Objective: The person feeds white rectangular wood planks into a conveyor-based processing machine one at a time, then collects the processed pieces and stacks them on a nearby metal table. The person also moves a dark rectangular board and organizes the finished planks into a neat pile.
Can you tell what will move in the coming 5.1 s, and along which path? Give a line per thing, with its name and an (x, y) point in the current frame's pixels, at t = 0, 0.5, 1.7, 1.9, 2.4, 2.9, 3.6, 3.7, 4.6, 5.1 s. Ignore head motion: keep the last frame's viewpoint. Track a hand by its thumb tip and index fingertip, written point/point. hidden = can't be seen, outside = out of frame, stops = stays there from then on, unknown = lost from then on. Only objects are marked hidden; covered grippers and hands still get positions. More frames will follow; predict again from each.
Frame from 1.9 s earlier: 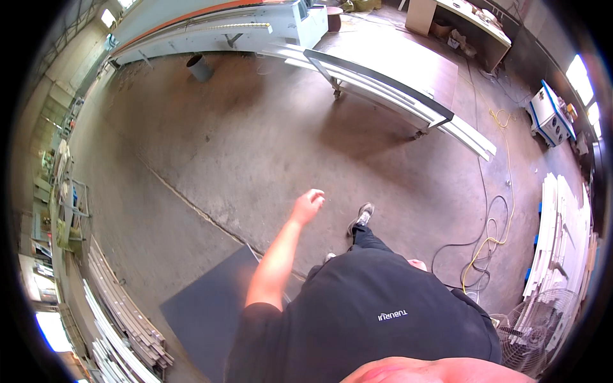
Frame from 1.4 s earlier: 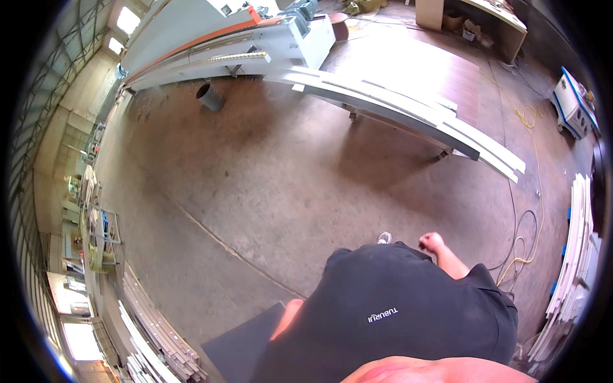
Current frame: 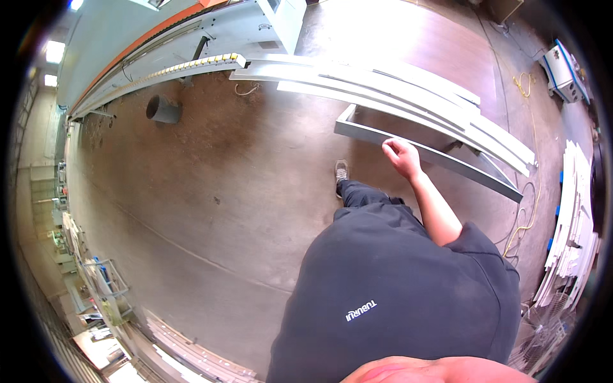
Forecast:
white wood plank: hidden hidden outside outside outside outside (346, 5) (349, 5) (347, 30) (358, 54)
left hand: (315, 247)/(316, 242) (262, 217)/(265, 214) (253, 108)/(254, 109) (263, 93)/(266, 95) (257, 97)/(259, 100) (264, 105)/(265, 108) (255, 51)/(260, 54) (250, 44)/(257, 50) (246, 41)/(248, 39) (291, 41)/(293, 42)
right hand: (385, 148)/(387, 147) (342, 116)/(347, 114) (355, 91)/(356, 98) (360, 71)/(361, 78) (329, 10)/(329, 17) outside (393, 0)/(386, 0) outside (404, 31)/(393, 27) (370, 54)/(363, 55)

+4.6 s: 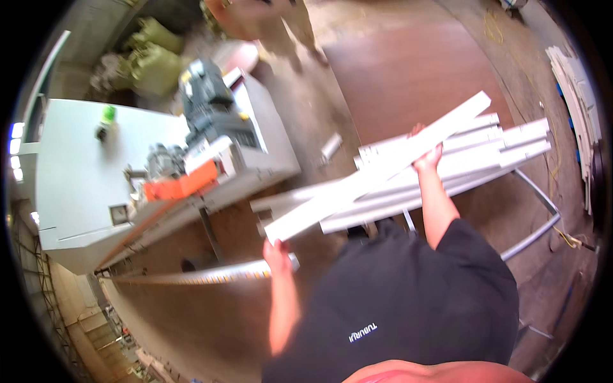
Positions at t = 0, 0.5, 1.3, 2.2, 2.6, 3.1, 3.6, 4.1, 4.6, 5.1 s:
white wood plank: (383, 170) (391, 169) (428, 106) stops
left hand: (276, 237)/(275, 232) (335, 227)/(333, 220) (358, 231)/(357, 225) (335, 270)/(334, 268) (328, 257)/(327, 253) (292, 244)/(291, 242) (293, 246)/(292, 245) (292, 245)/(291, 244) (293, 248)/(293, 248) (298, 245)/(296, 245)
right hand: (442, 134)/(428, 133) (403, 162)/(394, 162) (417, 244)/(416, 248) (404, 139)/(409, 134) (388, 216)/(390, 214) (389, 221)/(388, 220) (394, 223)/(389, 218) (391, 178)/(396, 180) (368, 209)/(370, 208) (393, 200)/(396, 201)

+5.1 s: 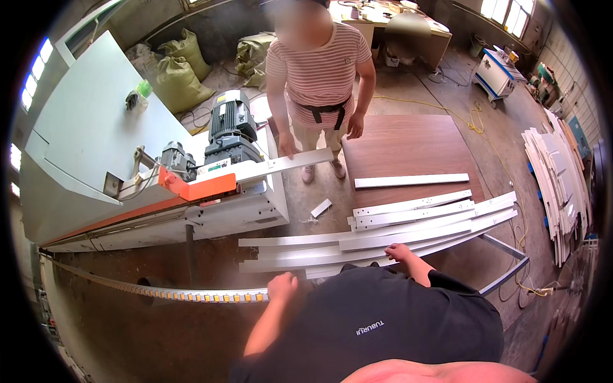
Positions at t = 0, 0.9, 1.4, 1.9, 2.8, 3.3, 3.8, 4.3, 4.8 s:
left hand: (294, 279)/(290, 280) (297, 279)/(292, 280) (299, 280)/(293, 279) (336, 295)/(335, 292) (342, 279)/(340, 278) (339, 275)/(337, 275) (338, 268)/(335, 267) (334, 284)/(331, 283) (344, 281)/(341, 281)
right hand: (383, 250)/(384, 253) (376, 266)/(378, 266) (389, 280)/(390, 281) (411, 285)/(411, 282) (435, 296)/(434, 297) (449, 316)/(450, 319) (451, 302)/(451, 313) (449, 306)/(449, 316) (450, 308)/(450, 316)

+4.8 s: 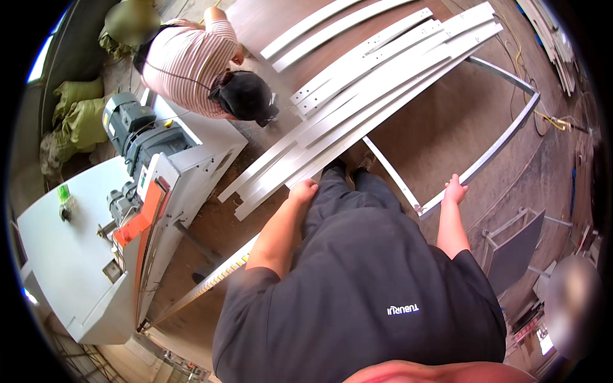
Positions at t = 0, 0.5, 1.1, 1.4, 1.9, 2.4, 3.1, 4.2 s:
long white plank: (369, 88) (369, 88) (369, 88) (379, 88) (390, 81) (387, 76) stops
left hand: (317, 187)/(316, 185) (320, 125)/(317, 117) (321, 113)/(320, 98) (336, 112)/(344, 124) (347, 124)/(350, 127) (317, 109)/(308, 94) (291, 62)/(283, 45) (312, 100)/(309, 87)
right hand: (455, 174)/(459, 181) (457, 185)/(459, 190) (457, 190)/(460, 195) (456, 188)/(458, 193) (456, 188)/(459, 192) (456, 188)/(458, 192) (456, 192)/(459, 196) (458, 194)/(460, 197)

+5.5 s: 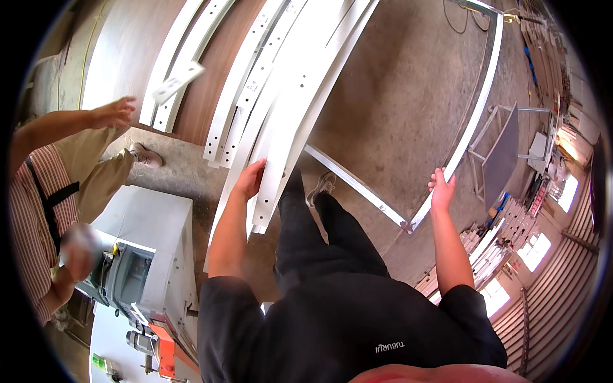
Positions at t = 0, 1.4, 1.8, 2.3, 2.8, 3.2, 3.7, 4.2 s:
white wood plank: (193, 50) (203, 18) (181, 76) stops
white wood plank: (170, 48) (175, 18) (160, 74) stops
long white plank: (299, 101) (301, 79) stops
left hand: (264, 160)/(276, 162) (178, 90)/(162, 87) (235, 121)/(238, 113) (318, 210)/(318, 202) (254, 136)/(249, 129) (252, 100)/(246, 91) (255, 98)/(258, 89) (265, 116)/(260, 100)

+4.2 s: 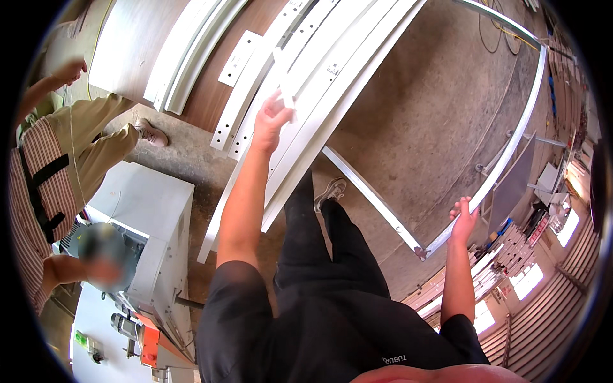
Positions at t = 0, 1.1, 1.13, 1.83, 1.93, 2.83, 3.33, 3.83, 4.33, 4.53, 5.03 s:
short white drilled piece: (284, 81) (277, 83) (275, 83) (243, 53) (241, 54) (237, 96) (235, 64) stops
short white drilled piece: (240, 58) (240, 58) (240, 58) (240, 58) (240, 58) (243, 84) (240, 61) stops
wood-topped cart with metal handle: (259, 59) (259, 59) (259, 59) (259, 59) (259, 59) (259, 59) (259, 59) (262, 40) (285, 36) (292, 39) (326, 80)
left hand: (287, 109)/(284, 90) (278, 110)/(257, 91) (276, 108)/(254, 92) (236, 76)/(230, 58) (236, 78)/(230, 59) (218, 132)/(245, 97) (237, 90)/(226, 72) (296, 131)/(288, 115) (435, 230)/(426, 207) (433, 226)/(423, 217) (408, 259)/(401, 255)
right hand: (464, 198)/(466, 197) (466, 200)/(468, 199) (466, 199)/(468, 198) (469, 202)/(470, 201) (469, 203)/(470, 202) (467, 196)/(467, 195) (466, 199)/(467, 199) (464, 191)/(464, 191) (464, 142)/(457, 140) (460, 145)/(451, 146) (436, 202)/(429, 194)

